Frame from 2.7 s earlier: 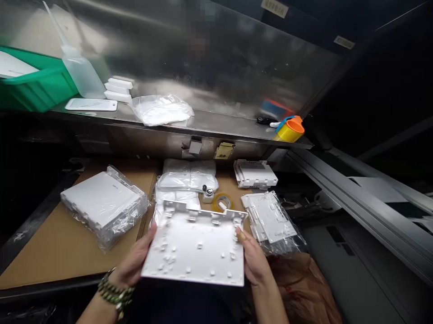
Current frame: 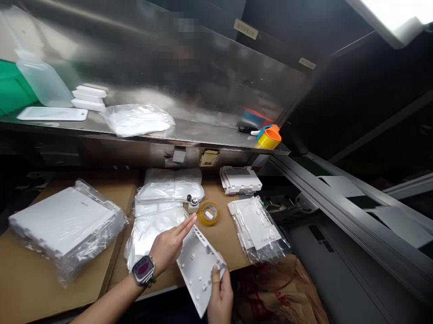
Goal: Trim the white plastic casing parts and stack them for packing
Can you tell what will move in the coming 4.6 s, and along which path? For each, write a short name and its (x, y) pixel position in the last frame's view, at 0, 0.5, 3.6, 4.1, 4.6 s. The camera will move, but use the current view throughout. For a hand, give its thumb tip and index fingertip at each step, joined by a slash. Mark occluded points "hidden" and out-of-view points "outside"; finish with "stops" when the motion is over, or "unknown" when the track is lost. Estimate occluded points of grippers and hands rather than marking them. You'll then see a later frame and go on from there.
white plastic casing part: (200, 267) (210, 263) (212, 222) (206, 236) (197, 237)
right hand: (219, 270)/(219, 256) (228, 260)/(224, 248) (261, 215)/(264, 203) (245, 221)/(247, 208) (238, 221)/(241, 209)

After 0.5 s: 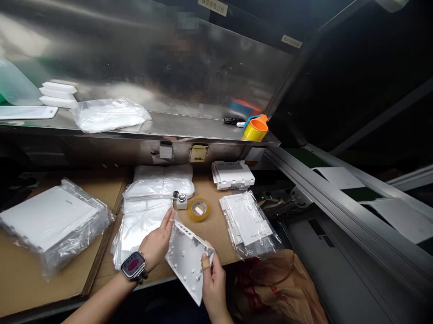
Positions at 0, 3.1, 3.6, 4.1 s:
white plastic casing part: (187, 259) (167, 219) (153, 234) (159, 235)
right hand: (204, 256)/(204, 244) (232, 210)/(232, 198) (215, 217)/(215, 203) (211, 217)/(211, 205)

